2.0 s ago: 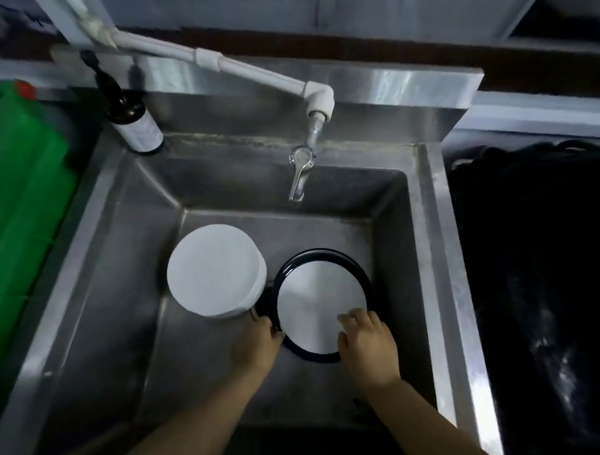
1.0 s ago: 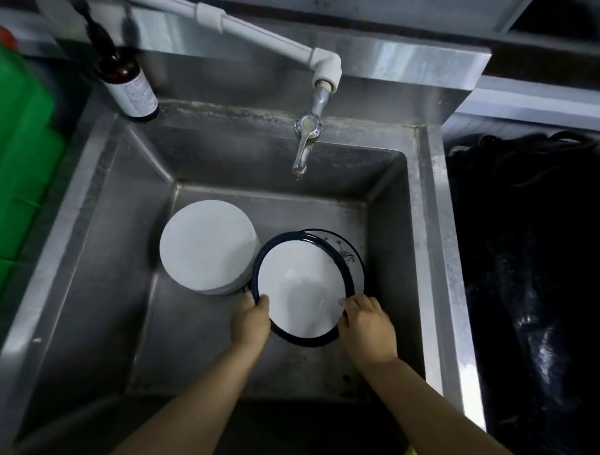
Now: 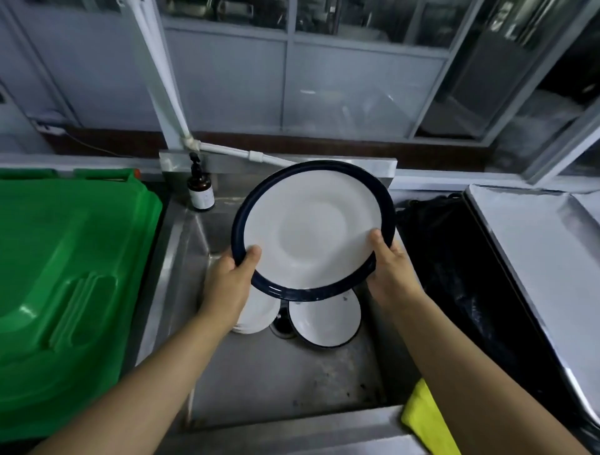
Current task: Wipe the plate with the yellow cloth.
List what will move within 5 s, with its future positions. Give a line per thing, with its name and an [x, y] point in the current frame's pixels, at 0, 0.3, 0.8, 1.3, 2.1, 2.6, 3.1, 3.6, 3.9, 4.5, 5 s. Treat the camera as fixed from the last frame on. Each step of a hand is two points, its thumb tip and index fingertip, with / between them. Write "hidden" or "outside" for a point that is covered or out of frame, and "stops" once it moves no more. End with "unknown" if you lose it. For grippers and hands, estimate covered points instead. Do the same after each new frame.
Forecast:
white plate with dark blue rim: [313, 231] [344, 221] [410, 283] [397, 321] [361, 259] [285, 161] [312, 175] [346, 143] [353, 145] [359, 122] [379, 71]
yellow cloth with black edging: [428, 422] [428, 422] [428, 422] [433, 420] [381, 244] [314, 200] [339, 137] [345, 101] [387, 114] [337, 189] [386, 168]
left hand: [259, 239]/[262, 256] [280, 228]/[279, 247] [356, 280]/[359, 295] [350, 320]/[358, 352] [282, 234]/[287, 258] [188, 123]/[205, 160] [225, 125]/[233, 172] [243, 104]/[255, 139] [261, 97]/[272, 115] [254, 64]/[282, 91] [280, 10]/[291, 69]
right hand: [372, 229]/[364, 220] [403, 229]/[393, 218] [443, 379]/[422, 369] [451, 418]/[456, 409] [379, 256]/[367, 201] [261, 229]/[245, 174] [275, 136]/[273, 81] [291, 104]/[281, 33] [349, 96]/[366, 39] [301, 248]/[290, 179] [367, 178]/[356, 161]

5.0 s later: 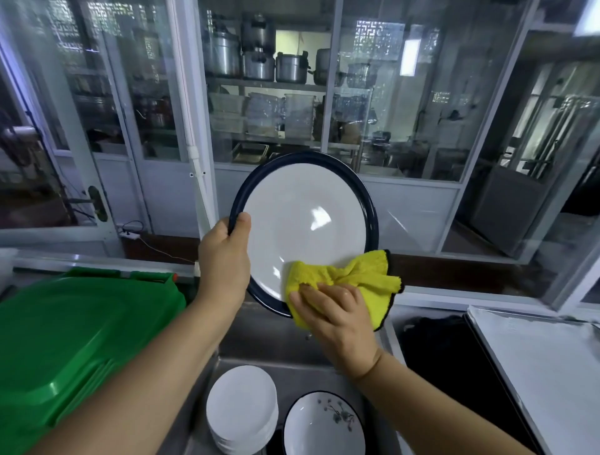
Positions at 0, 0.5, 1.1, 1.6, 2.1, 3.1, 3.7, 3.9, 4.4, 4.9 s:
white plate with dark blue rim: [304, 235] [300, 242] [301, 235] [305, 252] [295, 267] [286, 293] [294, 295] [289, 270] [300, 296] [301, 271]
yellow cloth with black edging: [345, 289] [365, 288] [351, 292] [354, 244] [358, 260] [365, 275] [361, 272] [369, 277] [353, 264] [378, 275]
left hand: [243, 209]/[250, 234] [255, 191]/[258, 201] [250, 232]/[257, 237] [256, 241]/[267, 245] [241, 245]/[252, 253] [234, 261]/[244, 257] [269, 230]/[255, 248] [231, 230]/[228, 259] [295, 234]/[279, 243] [248, 222]/[247, 249]
right hand: [308, 299]/[293, 287] [319, 303]/[307, 298] [315, 307]/[300, 290] [296, 258]/[308, 216] [343, 260]/[326, 229] [326, 248]/[329, 235] [323, 246]/[332, 234] [343, 239]/[349, 231] [320, 245]/[323, 229] [349, 238]/[358, 230]

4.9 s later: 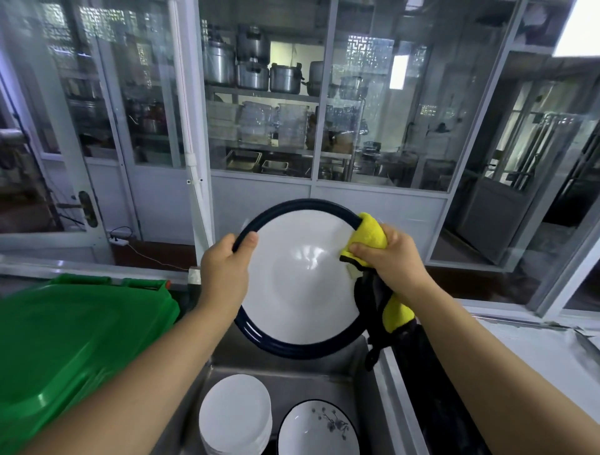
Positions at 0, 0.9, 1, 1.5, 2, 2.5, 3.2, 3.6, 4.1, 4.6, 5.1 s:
white plate with dark blue rim: [302, 278] [305, 288] [306, 287] [306, 250] [314, 258] [307, 262] [302, 271] [292, 275] [284, 273] [298, 279] [281, 266]
yellow cloth with black edging: [377, 281] [377, 281] [379, 283] [353, 305] [363, 274] [342, 313] [326, 270] [345, 284] [328, 312] [317, 285] [354, 287]
left hand: [252, 229]/[250, 255] [279, 223]/[257, 250] [273, 224]/[260, 253] [237, 241]/[251, 256] [309, 210]/[312, 236] [285, 252]/[286, 251] [283, 268]/[286, 252] [267, 270]/[271, 253] [271, 265]/[269, 251] [258, 245]/[272, 247] [250, 253]/[249, 240]
right hand: [349, 246]/[357, 238] [345, 250]/[353, 240] [347, 251]/[353, 238] [350, 264]/[356, 262] [358, 259]/[357, 259] [326, 313]/[316, 291] [310, 273]/[312, 245] [355, 299]/[334, 267] [325, 311]/[301, 279] [282, 298]/[273, 269] [349, 280]/[346, 256]

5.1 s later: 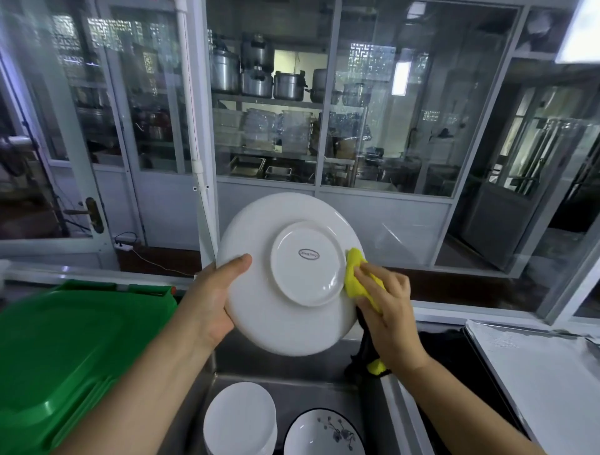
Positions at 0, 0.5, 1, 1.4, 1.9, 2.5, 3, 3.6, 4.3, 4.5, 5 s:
white plate with dark blue rim: [291, 274] [300, 308] [299, 308] [271, 269] [264, 260] [290, 282] [393, 343] outside [559, 381] [560, 383] [553, 380]
yellow cloth with black edging: [364, 296] [309, 253] [354, 264] [329, 314] [287, 298] [347, 326] [562, 450] outside outside outside outside
left hand: [260, 261]/[258, 248] [282, 293]/[289, 274] [282, 288]/[288, 273] [248, 244]/[246, 240] [231, 242]/[237, 244] [246, 259]/[253, 259] [380, 316]/[377, 312] outside [555, 415]/[585, 407] [572, 404]/[576, 408] [573, 435]/[567, 413]
right hand: [358, 288]/[355, 264] [314, 268]/[291, 240] [340, 234]/[323, 209] [327, 281]/[330, 252] [249, 304]/[255, 254] [358, 333]/[342, 294] [573, 442]/[552, 378] outside outside outside outside

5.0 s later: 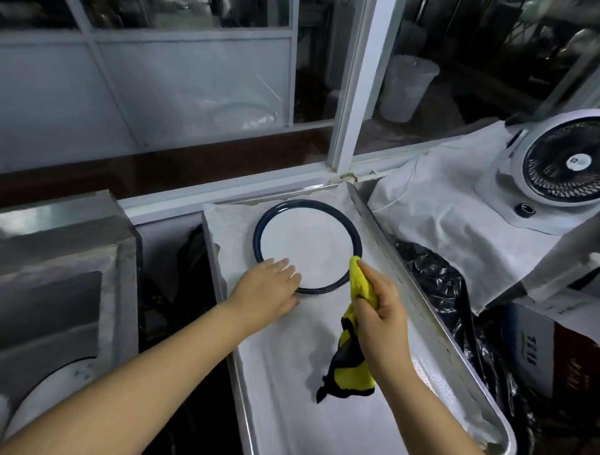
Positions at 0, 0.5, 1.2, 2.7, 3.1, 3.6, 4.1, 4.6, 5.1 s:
white floral plate with thin black rim: [54, 399] [54, 399] [52, 421] outside hidden hidden hidden hidden hidden
yellow cloth with black edging: [353, 336] [39, 381] outside outside hidden hidden hidden hidden hidden
left hand: [283, 315]/[283, 292] outside outside unknown
right hand: [359, 305]/[355, 259] [50, 363]/[4, 305] outside outside unknown

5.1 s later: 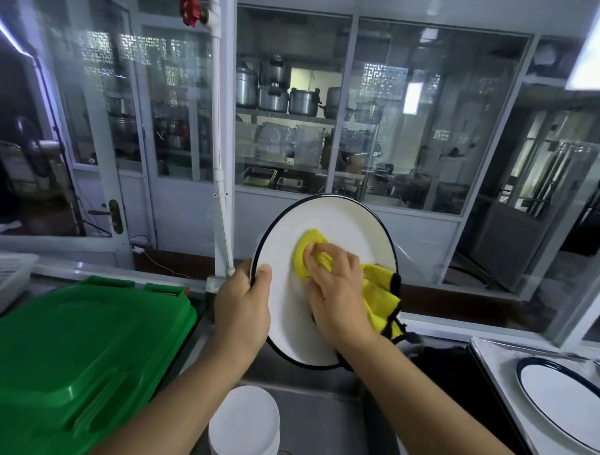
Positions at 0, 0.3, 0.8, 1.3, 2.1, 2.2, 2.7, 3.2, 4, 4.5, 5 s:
white floral plate with thin black rim: [324, 281] [315, 266] [327, 261] [341, 264] [349, 256] [347, 260] [350, 240] [337, 262] [334, 256] [326, 249] [337, 283]
yellow cloth with black edging: [354, 286] [322, 317] [353, 324] [398, 305] [398, 314] [407, 304] [378, 317] [410, 295] [406, 293] [381, 306] [401, 254]
left hand: [263, 263]/[272, 274] [250, 246]/[257, 270] [264, 237]/[270, 258] [293, 219]/[298, 231] [285, 247]/[299, 250] [291, 239]/[300, 243] [298, 274]/[306, 257] [285, 242]/[289, 244] [283, 251]/[291, 246] [276, 273]/[278, 257] [281, 286]/[296, 265]
right hand: [312, 276]/[305, 249] [270, 342]/[261, 292] [315, 326]/[300, 302] [352, 317]/[334, 312] [344, 325]/[331, 319] [355, 321]/[339, 316] [327, 310]/[310, 294] [362, 308]/[342, 306] [358, 302]/[339, 298] [337, 305]/[316, 290] [340, 258]/[342, 228]

